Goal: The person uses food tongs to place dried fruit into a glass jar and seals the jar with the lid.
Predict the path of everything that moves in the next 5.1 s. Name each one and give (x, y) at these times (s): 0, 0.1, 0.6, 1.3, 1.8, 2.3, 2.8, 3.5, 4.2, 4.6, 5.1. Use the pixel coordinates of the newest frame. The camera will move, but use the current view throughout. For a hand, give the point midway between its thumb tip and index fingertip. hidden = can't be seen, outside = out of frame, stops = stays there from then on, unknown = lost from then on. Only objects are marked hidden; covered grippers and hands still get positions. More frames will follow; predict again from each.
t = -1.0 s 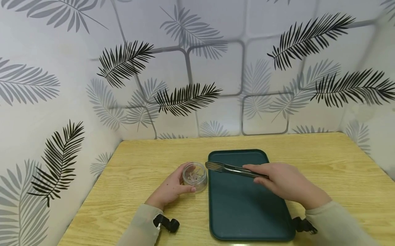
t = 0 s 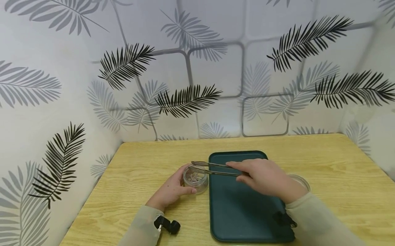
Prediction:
metal food tongs: (226, 170) (229, 170) (255, 177) (297, 187) (327, 189) (326, 183) (325, 178) stops
round white jar lid: (300, 183) (300, 183) (300, 183) (300, 183) (300, 183) (300, 183) (300, 183) (300, 183) (293, 183) (291, 180) (284, 177)
right hand: (230, 169) (232, 169) (260, 173) (311, 183) (333, 188) unknown

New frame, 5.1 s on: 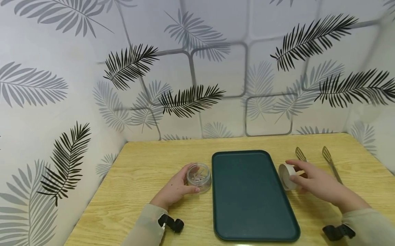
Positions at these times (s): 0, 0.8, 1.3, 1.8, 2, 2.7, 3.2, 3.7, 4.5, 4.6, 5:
round white jar lid: (288, 176) (284, 174) (261, 168) (226, 173) (216, 173) (205, 175) (203, 171) (204, 174) stops
right hand: (280, 164) (274, 162) (251, 159) (220, 165) (210, 166) (201, 170) (201, 163) (201, 168) (202, 169) (202, 167) (200, 171)

